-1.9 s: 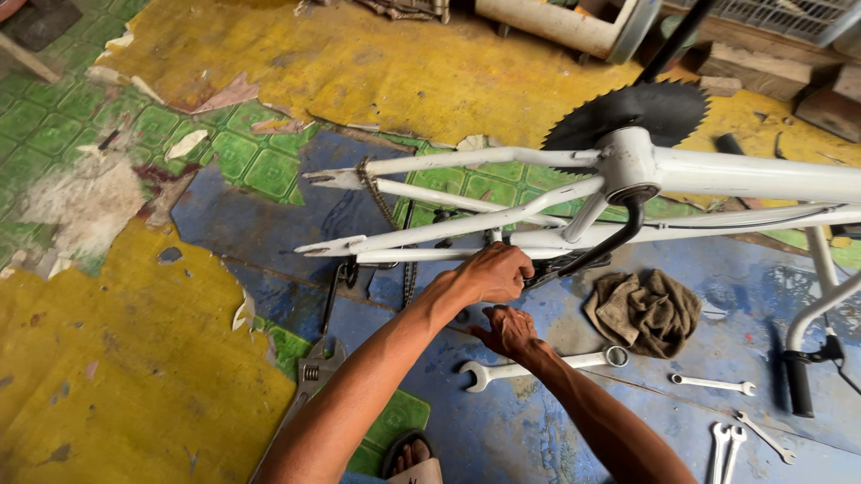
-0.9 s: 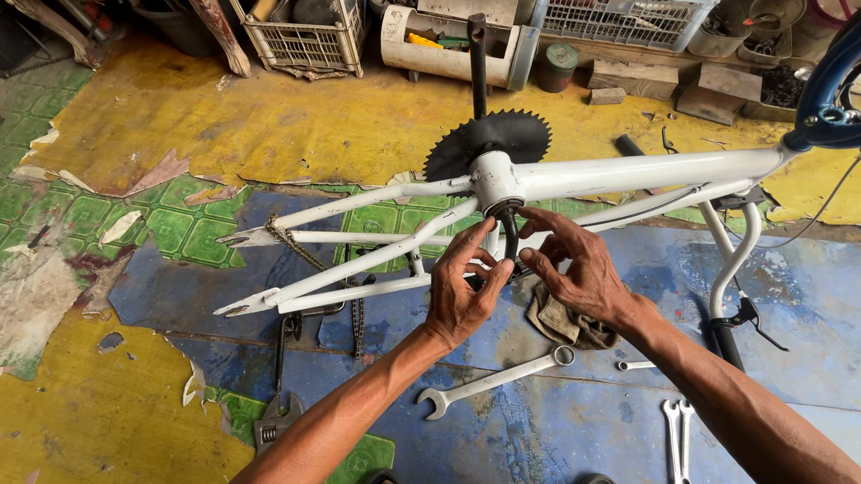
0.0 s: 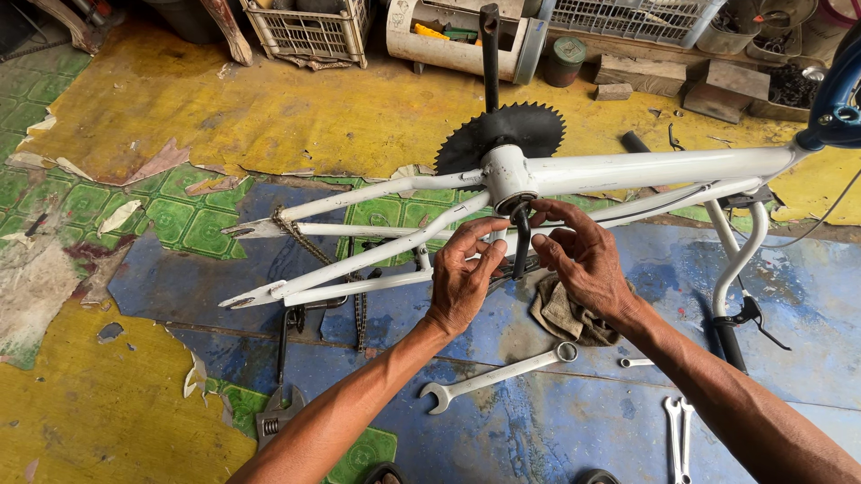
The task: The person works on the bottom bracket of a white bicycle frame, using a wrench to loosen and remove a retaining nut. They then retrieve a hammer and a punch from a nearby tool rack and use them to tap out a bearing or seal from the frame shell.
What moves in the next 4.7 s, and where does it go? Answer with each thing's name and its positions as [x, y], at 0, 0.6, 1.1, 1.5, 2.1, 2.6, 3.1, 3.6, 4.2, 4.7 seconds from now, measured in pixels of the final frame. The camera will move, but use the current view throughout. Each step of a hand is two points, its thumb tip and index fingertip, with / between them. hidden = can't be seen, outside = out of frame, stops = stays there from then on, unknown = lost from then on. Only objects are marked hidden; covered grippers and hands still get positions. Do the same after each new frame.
thin metal washer: [521, 219] [523, 233] [524, 260] [518, 276] hidden hidden hidden hidden hidden hidden
left hand: [505, 245]/[507, 223] [507, 245]/[508, 230] [516, 269]/[512, 260] [503, 287]/[507, 280] [498, 276]/[501, 258] [504, 269]/[502, 255] [536, 269]/[517, 262] [519, 191]/[504, 163] [466, 53]/[447, 29] outside
right hand: [537, 241]/[534, 204] [536, 241]/[541, 230] [540, 258]/[538, 250] [529, 277]/[522, 269] [418, 321]/[410, 313] [462, 363]/[457, 349] [537, 296]/[540, 289] [569, 229]/[552, 218] [523, 142]/[503, 154] outside

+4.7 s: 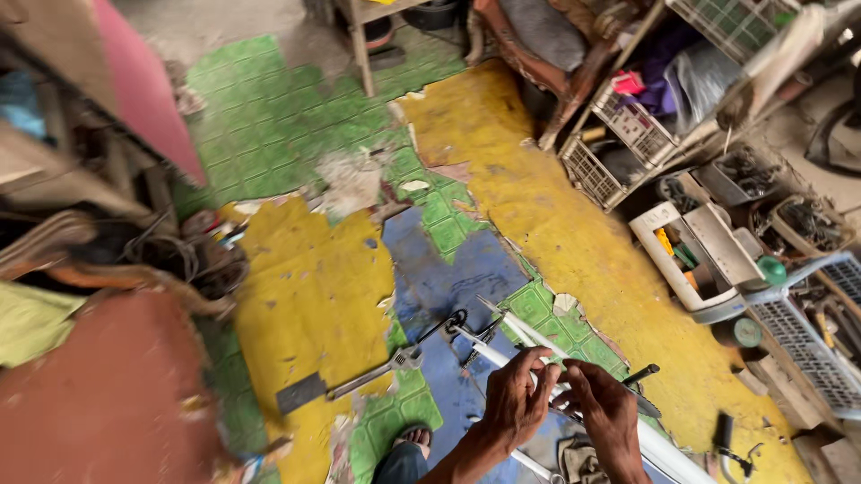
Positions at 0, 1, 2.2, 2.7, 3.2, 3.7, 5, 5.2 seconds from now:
left hand: [555, 367]/[548, 352] [206, 163]/[222, 168] outside outside outside outside outside outside
right hand: [575, 372]/[567, 368] [311, 177]/[325, 181] outside outside outside outside outside outside

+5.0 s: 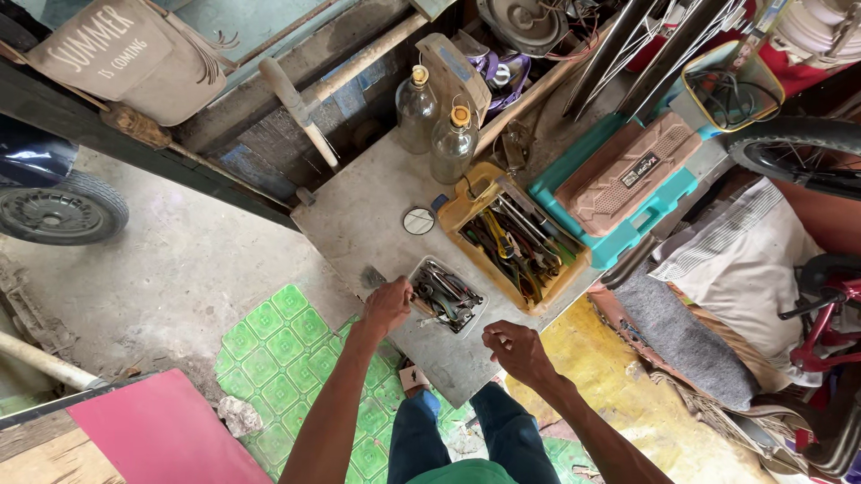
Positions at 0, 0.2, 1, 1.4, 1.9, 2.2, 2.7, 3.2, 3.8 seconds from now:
slim dark punch: hidden hidden hidden [459, 313] [462, 334] [462, 335] [466, 341] [572, 386] outside
left hand: [415, 290]/[415, 286] [418, 276]/[418, 274] [415, 244]/[416, 253] [429, 270]/[421, 274] [468, 337]/[460, 323] [465, 334]/[459, 331] [473, 340]/[471, 336] [577, 389]/[572, 386] outside
right hand: [474, 328]/[474, 326] [467, 331]/[467, 329] [454, 297]/[458, 279] [468, 296]/[464, 297] [457, 329]/[454, 333] [454, 330]/[454, 338] [466, 335]/[461, 339] [595, 394]/[589, 389] outside

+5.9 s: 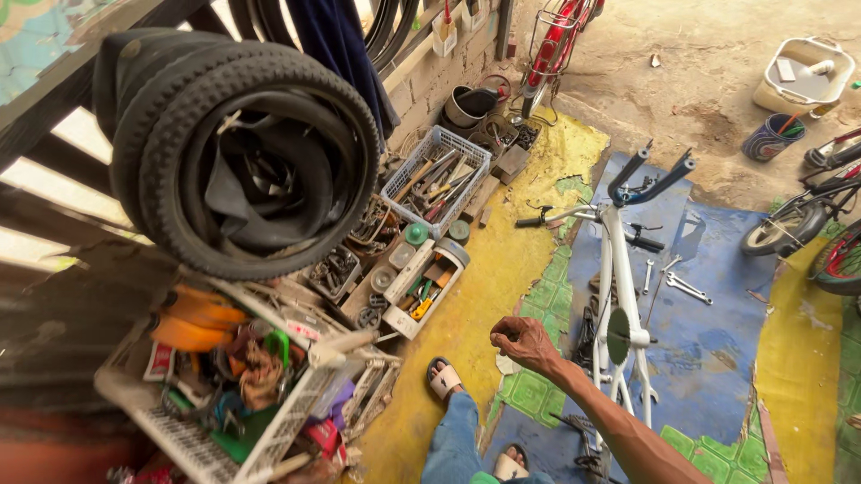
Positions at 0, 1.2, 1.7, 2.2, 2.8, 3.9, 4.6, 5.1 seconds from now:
claw hammer: hidden [436, 109] [436, 109] [435, 145] [507, 215] outside outside outside
left hand: [448, 461]/[465, 466] [437, 232]/[435, 236] unknown
right hand: [492, 335]/[491, 336] [438, 180]/[442, 180] [417, 169]/[422, 164] [433, 172]/[435, 170] [512, 244]/[509, 232] outside outside outside

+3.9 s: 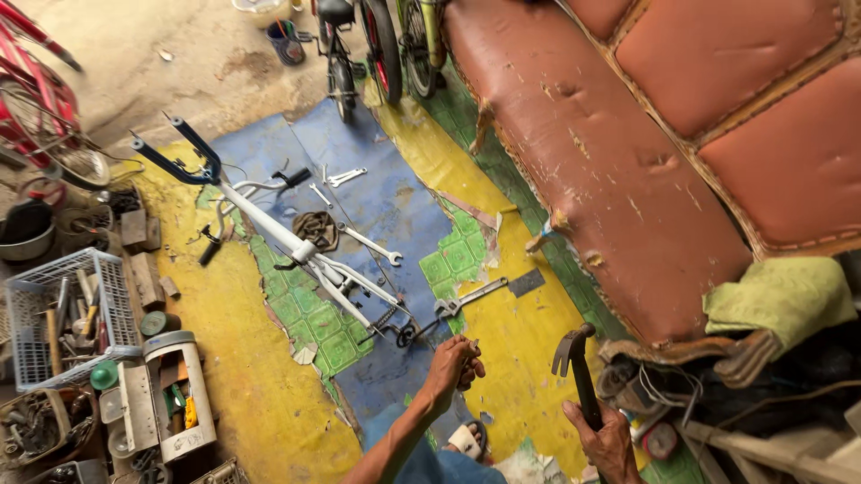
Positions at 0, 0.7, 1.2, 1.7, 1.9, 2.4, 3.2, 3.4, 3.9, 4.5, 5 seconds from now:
slim dark punch: [472, 350] [451, 198] [353, 112] [316, 138] [325, 150] [343, 210] [361, 242] [359, 238] [349, 222] [295, 225] [297, 223]
claw hammer: [584, 383] [488, 188] [386, 86] [320, 98] [321, 116] [328, 179] [348, 219] stops
left hand: [468, 346]/[471, 353] [429, 170]/[435, 173] [322, 105]/[325, 105] [306, 155]/[309, 155] [322, 170]/[326, 169] [340, 221]/[343, 218] [349, 245]/[355, 249] [347, 242]/[352, 244] [333, 228]/[339, 230] [306, 237]/[302, 236] [310, 245]/[305, 247]
right hand: [565, 404]/[571, 418] [476, 202]/[475, 201] [379, 104]/[381, 110] [323, 110]/[324, 115] [323, 126]/[324, 129] [327, 186]/[331, 183] [312, 234]/[312, 234] [297, 232]/[291, 238] [281, 215]/[281, 219] [296, 212]/[290, 217] [295, 210]/[292, 212]

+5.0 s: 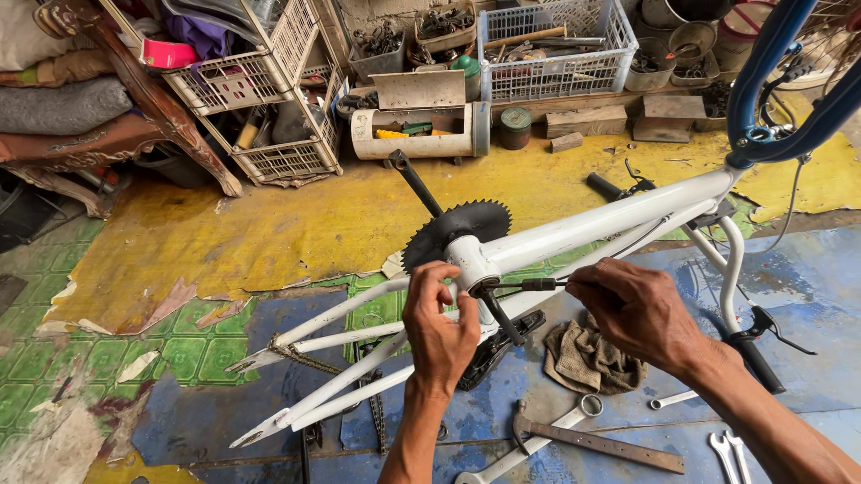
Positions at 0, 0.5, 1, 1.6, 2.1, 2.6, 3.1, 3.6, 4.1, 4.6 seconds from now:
slim dark punch: [538, 284] [532, 286] [513, 291] [513, 293] [509, 302] [522, 300] stops
left hand: [459, 293]/[453, 276] [505, 314]/[497, 322] [506, 310]/[506, 318] [472, 300]/[506, 319] [472, 301]/[505, 323] [470, 299]/[502, 319] [474, 299]/[504, 319] [482, 301]/[503, 314] [490, 299]/[507, 311] [477, 300]/[501, 317]
right hand: [577, 291]/[573, 281] [573, 298]/[570, 287] [529, 309]/[525, 289] [527, 301]/[532, 291] [526, 309]/[528, 298] [542, 306]/[543, 298] [538, 319]/[536, 309] [535, 322]/[535, 314] [539, 309]/[546, 305] [538, 312]/[545, 306]

